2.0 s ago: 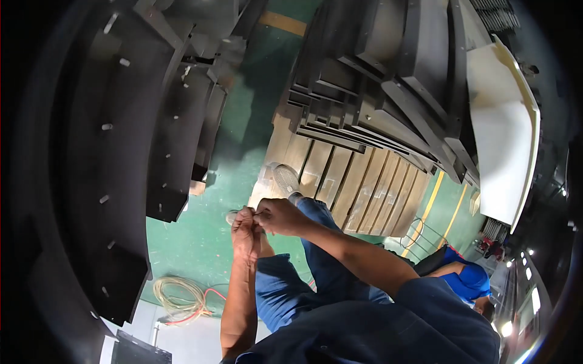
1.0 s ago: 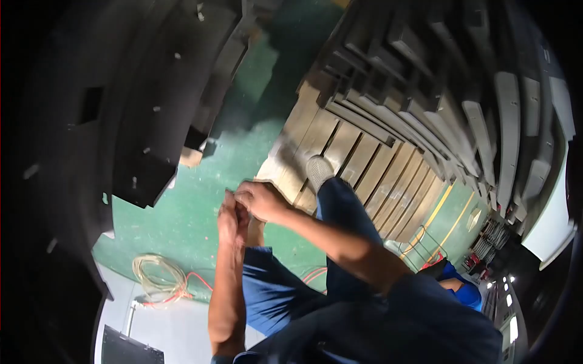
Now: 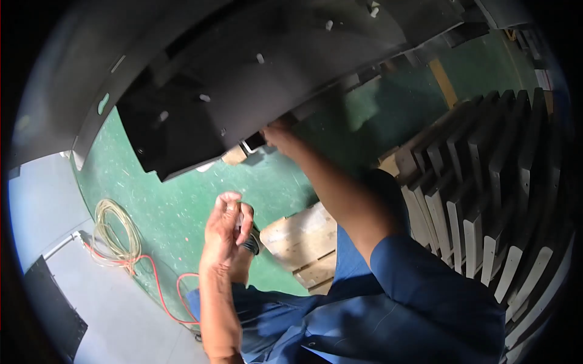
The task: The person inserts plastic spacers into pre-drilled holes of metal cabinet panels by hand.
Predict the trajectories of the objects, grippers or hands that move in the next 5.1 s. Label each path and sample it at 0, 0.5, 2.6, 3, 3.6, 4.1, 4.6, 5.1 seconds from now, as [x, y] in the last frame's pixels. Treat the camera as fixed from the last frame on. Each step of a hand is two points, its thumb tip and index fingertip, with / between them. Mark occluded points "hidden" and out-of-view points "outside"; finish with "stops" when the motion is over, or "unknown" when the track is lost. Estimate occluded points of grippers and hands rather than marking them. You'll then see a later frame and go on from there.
handful of white plastic spacers: [239, 224] [239, 203] [242, 228] [237, 226] [240, 226] [237, 221] [251, 211] [266, 201]
white plastic spacer: hidden hidden hidden [238, 217] [239, 211] [235, 204] [231, 185] hidden
left hand: [234, 200]/[243, 198] [229, 183]/[241, 183] [233, 208]/[248, 205] [228, 207]/[244, 204] [231, 207]/[241, 206] [228, 202]/[238, 205] [236, 183]/[244, 187] [252, 185]/[263, 186]
right hand: [257, 123]/[257, 126] [254, 131]/[255, 119] [259, 112]/[261, 99] unknown

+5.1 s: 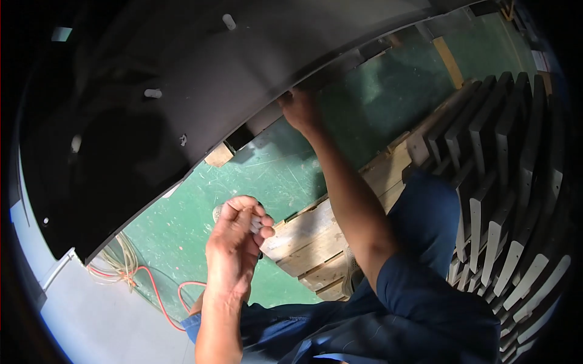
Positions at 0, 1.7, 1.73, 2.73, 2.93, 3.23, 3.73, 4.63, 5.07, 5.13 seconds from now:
white plastic spacer: hidden [245, 207] [246, 207] [310, 141] hidden hidden hidden hidden hidden hidden
white plastic spacer: hidden hidden hidden hidden hidden hidden [270, 242] [262, 203] hidden hidden
left hand: [234, 204]/[250, 203] [238, 208]/[239, 196] [242, 205]/[242, 194] [258, 203]/[261, 194] [259, 204]/[262, 197] [264, 217]/[269, 208] [261, 230]/[266, 222] [247, 193]/[260, 189] [258, 204]/[262, 196] [253, 205]/[257, 197]
right hand: [275, 91]/[276, 86] [255, 145]/[245, 140] [257, 161]/[246, 155] [310, 144]/[313, 138] [302, 111]/[307, 108] [316, 64]/[317, 63] [310, 53]/[311, 49] [275, 199]/[272, 181] [283, 196]/[279, 194] [289, 168]/[284, 167]

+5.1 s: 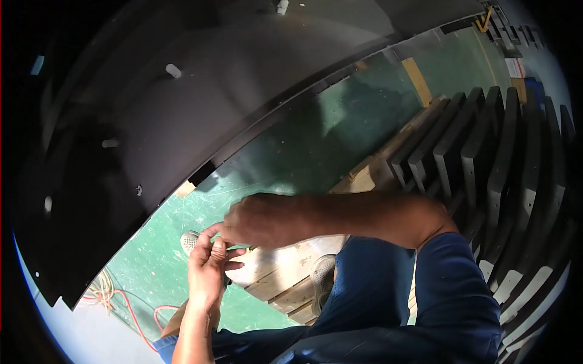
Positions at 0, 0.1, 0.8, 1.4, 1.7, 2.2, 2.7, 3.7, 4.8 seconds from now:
white plastic spacer: hidden hidden [215, 265] [214, 264] [217, 264] [229, 257] [305, 186] hidden hidden
left hand: [221, 238]/[225, 229] [217, 239]/[221, 229] [220, 265]/[223, 257] [219, 264]/[219, 258] [222, 263]/[221, 259] [221, 249]/[226, 251] [298, 191]/[300, 183] [302, 69]/[302, 68] [316, 61]/[317, 61]
right hand: [245, 230]/[242, 228] [251, 202]/[246, 201] [311, 66]/[314, 60] [307, 67]/[311, 61] [305, 66]/[309, 57] [295, 84]/[297, 77] [430, 180]/[439, 165] [415, 140]/[418, 135] [419, 137]/[421, 136]

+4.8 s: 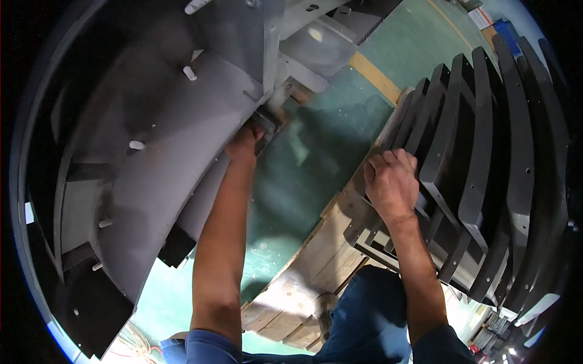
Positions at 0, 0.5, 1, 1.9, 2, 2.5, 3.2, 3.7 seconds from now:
left hand: [249, 120]/[250, 119] [248, 119]/[249, 119] [254, 120]/[252, 116] [250, 355]/[250, 352] outside/[253, 358] [193, 355]/[194, 347] outside outside/[181, 363]
right hand: [372, 165]/[375, 163] [370, 165]/[373, 164] [372, 165]/[378, 164] [282, 354]/[279, 344] outside unknown

